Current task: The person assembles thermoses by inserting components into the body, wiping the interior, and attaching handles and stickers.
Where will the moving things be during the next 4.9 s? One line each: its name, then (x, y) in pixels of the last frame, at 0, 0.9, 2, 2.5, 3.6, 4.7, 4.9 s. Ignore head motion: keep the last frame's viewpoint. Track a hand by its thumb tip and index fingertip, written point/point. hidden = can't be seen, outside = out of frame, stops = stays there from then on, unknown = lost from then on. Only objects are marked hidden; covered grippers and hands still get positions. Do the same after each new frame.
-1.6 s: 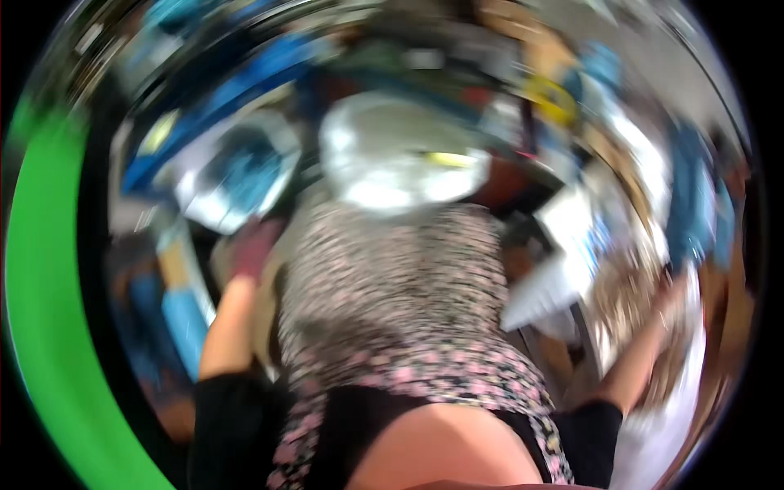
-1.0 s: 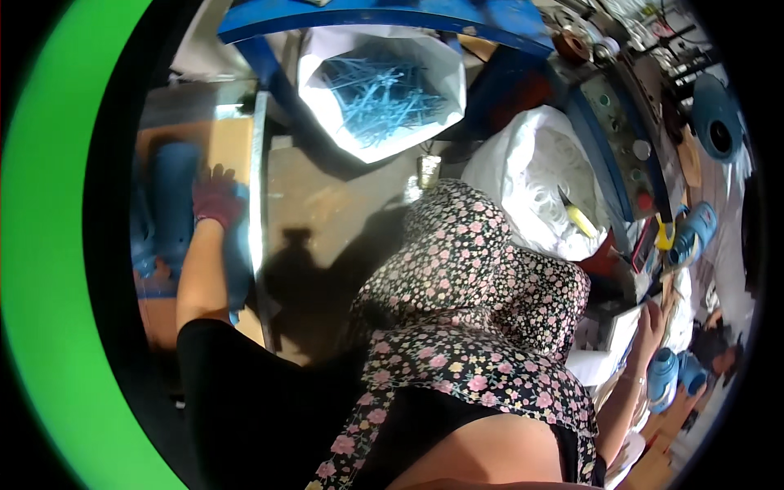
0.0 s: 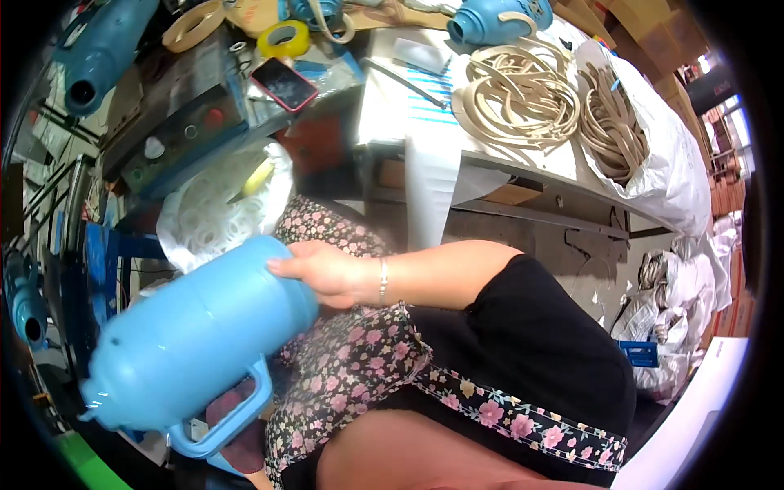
blue thermos body: (202, 337) (205, 239) (145, 407) (233, 394) (141, 359) (194, 385) (159, 403)
yellow-handled knife: (255, 180) hidden (262, 178) (216, 322) (237, 182) (240, 197) (240, 197)
translucent white sealing ring: hidden hidden hidden hidden hidden (209, 274) (191, 301)
left hand: (247, 392)/(230, 382) (149, 326)/(140, 296) (160, 444)/(153, 443) (203, 422)/(195, 400) (161, 403)/(145, 402) (276, 410)/(200, 356) (274, 399)/(184, 333)
right hand: (269, 249)/(259, 258) (390, 123)/(387, 119) (268, 175)/(262, 172) (210, 316)/(198, 319) (233, 195)/(227, 184) (215, 274)/(216, 276) (227, 312)/(215, 304)

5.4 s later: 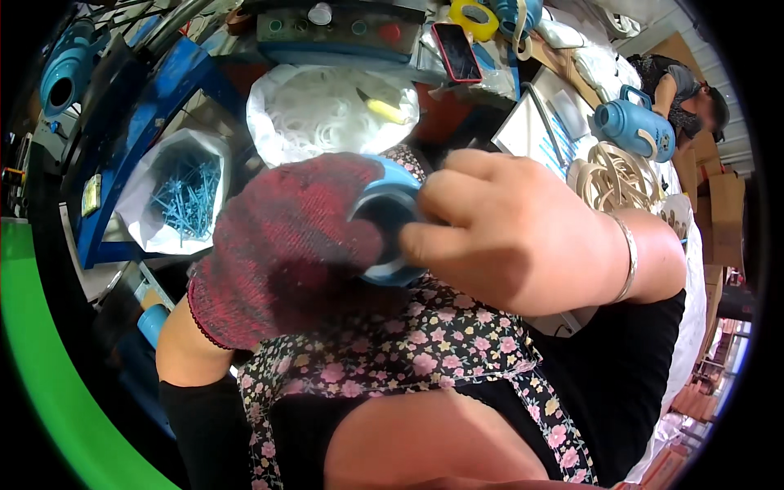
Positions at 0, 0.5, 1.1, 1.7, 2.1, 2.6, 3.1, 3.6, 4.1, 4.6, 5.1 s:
blue thermos body: (386, 214) (406, 245) (353, 33) (69, 95) (55, 74) (32, 127) stops
blue thermos body: (70, 70) (70, 70) (48, 80) (87, 299) (121, 330) (307, 55) (521, 99) outside outside outside outside
blue thermos body: hidden hidden outside outside outside outside outside (203, 237) (273, 225) (328, 208) (429, 240)
beige curved handle: hidden hidden hidden hidden hidden hidden hidden hidden hidden (625, 171) (594, 106)
blue and white sticker: hidden hidden hidden (135, 225) (184, 184) (295, 117) (449, 66) (408, 120) (351, 204) hidden hidden
left hand: (377, 273)/(389, 229) (384, 295)/(421, 267) (89, 111)/(71, 94) (104, 415)/(96, 415) (128, 401)/(119, 396) unknown
right hand: (453, 258)/(433, 242) (451, 253)/(451, 239) (500, 128)/(479, 107) (90, 88)/(107, 93) (66, 67)/(71, 82) (504, 58)/outside (576, 232)/(557, 189) (435, 64)/(407, 57) outside (594, 165)/(598, 162) (562, 100)/(547, 109)

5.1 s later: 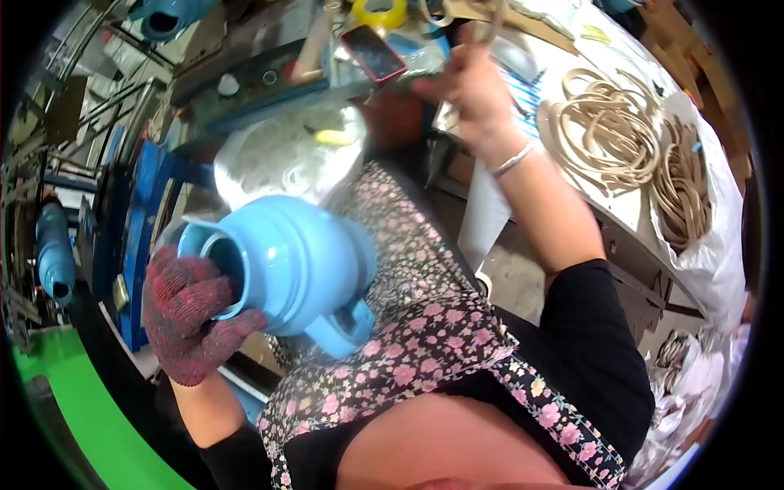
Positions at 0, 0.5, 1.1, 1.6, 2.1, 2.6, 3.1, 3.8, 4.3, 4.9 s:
blue thermos body: (292, 267) (244, 267) (329, 240) (288, 235) outside (565, 8) stops
blue thermos body: (201, 419) (201, 419) (201, 419) (201, 419) (201, 419) (201, 419) (200, 418) (195, 431) (257, 185) (372, 112)
beige curved handle: (488, 22) (183, 131) (179, 144) (206, 96) (560, 131) hidden hidden hidden hidden hidden
left hand: (261, 331)/(251, 315) (205, 314)/(176, 267) (219, 248)/(214, 223) (189, 225)/(199, 191) (251, 280)/(248, 269) (255, 328)/(249, 324) (234, 408)/(233, 408) (194, 409)/(186, 408) (259, 351)/(209, 287) (311, 279)/(286, 226)
right hand: (447, 39)/(441, 58) (256, 183)/(257, 174) (270, 168)/(268, 171) (261, 262)/(225, 134) (605, 53)/(599, 56) (391, 170)/(393, 159) (390, 146)/(391, 138) (377, 192)/(369, 179) (281, 187)/(283, 173) (545, 100)/(544, 93)

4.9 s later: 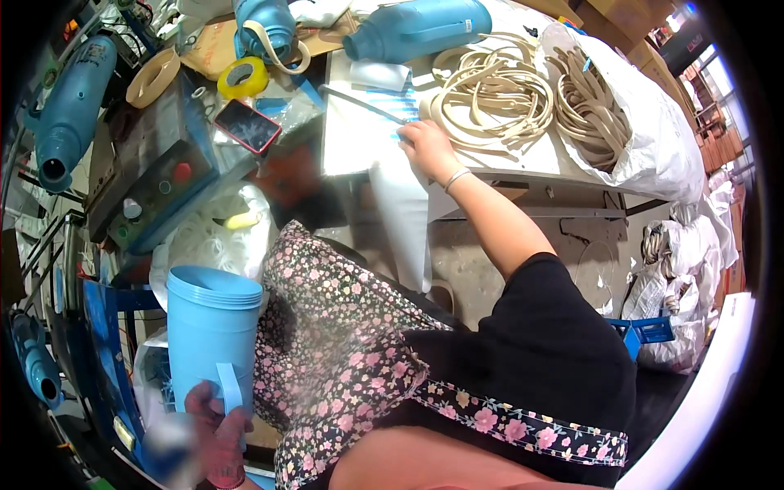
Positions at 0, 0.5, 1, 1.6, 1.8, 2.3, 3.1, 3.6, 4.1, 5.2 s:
blue thermos body: (213, 343) (174, 378) (163, 412) (177, 413) (188, 470) (232, 462) (164, 422) (166, 420) (161, 431) (169, 440)
yellow-handled knife: (239, 222) (239, 222) (239, 222) (239, 222) (232, 226) (231, 389) (199, 387) (236, 216) hidden (236, 204)
blue and white sticker: (402, 135) (239, 296) (189, 372) hidden hidden hidden hidden hidden hidden hidden
left hand: (247, 408)/(218, 377) (255, 393)/(241, 376) (244, 413)/(235, 398) outside/(184, 484) outside (224, 470)/(217, 453) (210, 449)/(188, 451) (191, 466)/(175, 466) outside (257, 411)/(220, 373)
right hand: (404, 143)/(403, 135) (248, 286)/(230, 256) (234, 343)/(234, 307) (208, 339)/(186, 333) (240, 235)/(232, 231) (224, 372)/(213, 364) (208, 371)/(192, 381) (247, 235)/(243, 232) (194, 259)/(200, 249) (256, 368)/(245, 360)

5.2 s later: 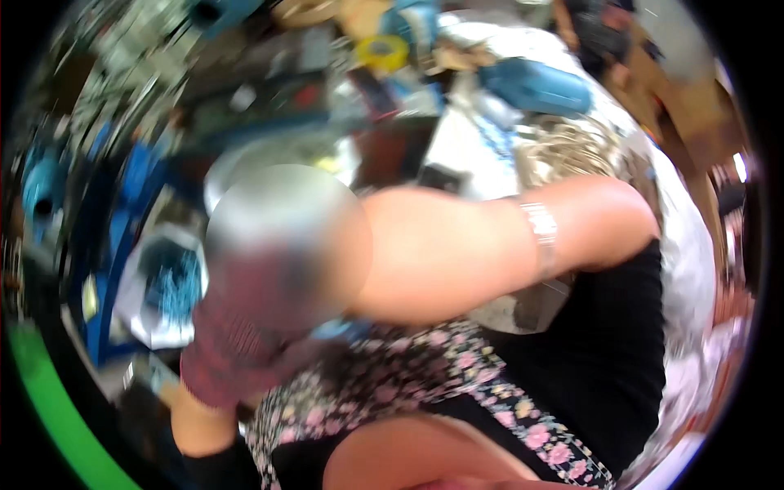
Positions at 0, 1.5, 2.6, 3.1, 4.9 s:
blue thermos body: (43, 190) (54, 324) (161, 153) (409, 105) outside
blue thermos body: (220, 12) (220, 12) (220, 12) outside (299, 262)
blue thermos body: (337, 328) (123, 137) (13, 206) stops
left hand: (313, 341)/(301, 293) (94, 409)/(82, 414) (33, 289)/(26, 255) (225, 20)/(206, 24) (212, 320)/(201, 296)
right hand: (362, 298)/(353, 288) (215, 92)/(216, 96) (298, 106)/outside (494, 188)/(464, 176) (560, 107)/(561, 101)

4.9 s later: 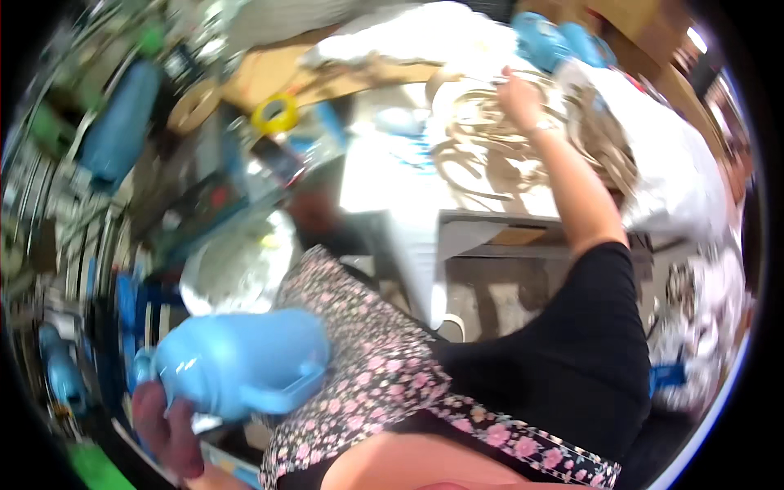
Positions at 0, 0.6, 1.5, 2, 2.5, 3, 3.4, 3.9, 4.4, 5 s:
blue thermos body: (239, 361) (226, 367) (298, 312) (275, 319) (436, 58) (503, 40) stops
blue thermos body: (257, 486) (257, 486) (257, 486) (257, 486) (257, 486) (257, 486) outside (198, 484) (188, 346) (280, 349)
beige curved handle: (490, 81) (173, 238) (136, 312) (126, 297) (444, 179) hidden hidden hidden outside hidden
left hand: (182, 413)/(168, 399) (229, 414)/(220, 401) (192, 339)/(192, 330) (184, 322)/(192, 304) (239, 345)/(238, 341) (263, 419)/(254, 420) (241, 477)/(237, 477) (212, 475)/(204, 477) (200, 405)/(173, 383) (222, 375)/(207, 357)
right hand: (494, 88)/(493, 81) (220, 265)/(223, 261) (230, 269)/(226, 272) (234, 370)/(196, 277) (527, 97)/(520, 97) (312, 223)/(308, 217) (275, 377)/(253, 372) (249, 395)/(232, 385) (279, 259)/(268, 268) (484, 148)/(482, 134)

